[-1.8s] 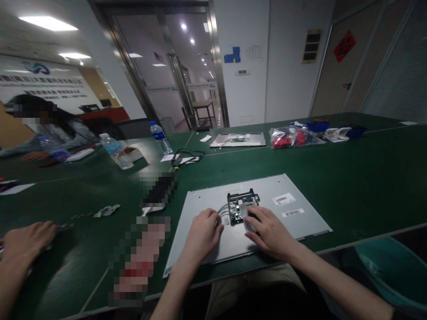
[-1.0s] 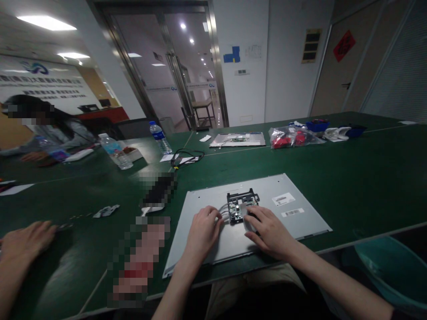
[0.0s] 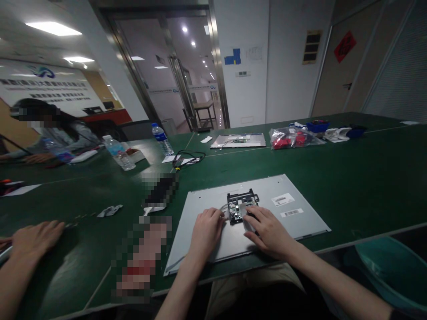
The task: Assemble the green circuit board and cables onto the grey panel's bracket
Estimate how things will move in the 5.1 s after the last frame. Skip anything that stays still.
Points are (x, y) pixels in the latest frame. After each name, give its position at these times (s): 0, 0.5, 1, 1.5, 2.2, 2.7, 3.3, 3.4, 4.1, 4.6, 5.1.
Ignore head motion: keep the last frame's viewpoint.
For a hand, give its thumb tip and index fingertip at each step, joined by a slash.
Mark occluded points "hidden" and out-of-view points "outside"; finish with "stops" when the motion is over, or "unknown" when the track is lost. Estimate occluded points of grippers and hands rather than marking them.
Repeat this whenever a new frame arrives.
left hand: (223, 219)/(224, 220) (220, 221)/(221, 222) (224, 224)/(223, 224) (225, 224)/(227, 221) (227, 226)/(232, 215) stops

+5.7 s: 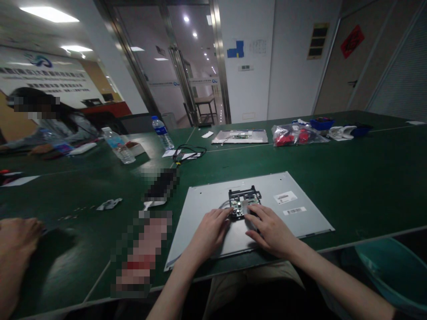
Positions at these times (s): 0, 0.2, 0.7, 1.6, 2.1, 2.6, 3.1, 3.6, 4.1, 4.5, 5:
grey branching cable: (223, 204) (224, 204) (224, 205) (224, 205) (222, 206) (222, 206) (222, 206) (210, 227) stops
left hand: (228, 222)/(235, 211) (227, 221)/(234, 212) (226, 220)/(231, 214) (225, 221)/(227, 221) (229, 222)/(229, 224) (228, 224)/(232, 223) (229, 223)/(234, 222) (233, 226)/(235, 226) (251, 240)/(255, 233) (252, 241)/(252, 241) (251, 239)/(252, 238)
right hand: (248, 233)/(244, 217) (248, 232)/(244, 217) (249, 233)/(244, 216) (249, 233)/(245, 217) (249, 233)/(244, 217) (249, 233)/(244, 217) (249, 233)/(244, 217) (251, 228)/(246, 216) (253, 224)/(244, 215) (247, 227)/(241, 213) (248, 228)/(241, 213)

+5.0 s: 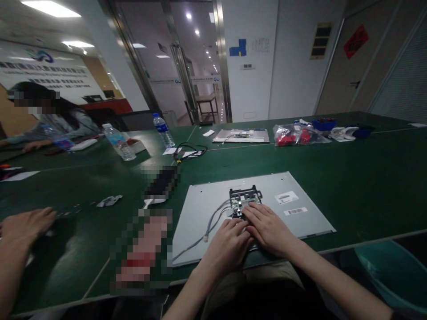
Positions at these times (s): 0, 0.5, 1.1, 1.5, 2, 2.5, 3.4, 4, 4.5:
left hand: (252, 239)/(252, 238) (250, 236)/(252, 234) (246, 237)/(253, 219) stops

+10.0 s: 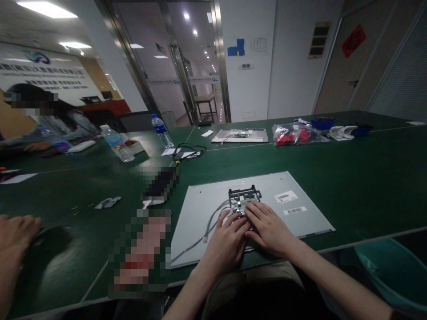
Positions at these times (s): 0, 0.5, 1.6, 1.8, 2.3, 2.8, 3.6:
grey metal panel with bracket and circuit board: (248, 212) (248, 212) (248, 212) (248, 212) (248, 212) (248, 214) (269, 216)
left hand: (247, 237)/(254, 225) (247, 237)/(255, 224) (247, 236)/(255, 226) (247, 236)/(253, 227) (246, 235)/(253, 226) (240, 235)/(247, 225) (228, 284)/(222, 256)
right hand: (247, 232)/(243, 209) (247, 232)/(244, 210) (247, 233)/(244, 205) (247, 233)/(244, 205) (247, 232)/(246, 203) (256, 230)/(257, 199) (316, 229)/(316, 217)

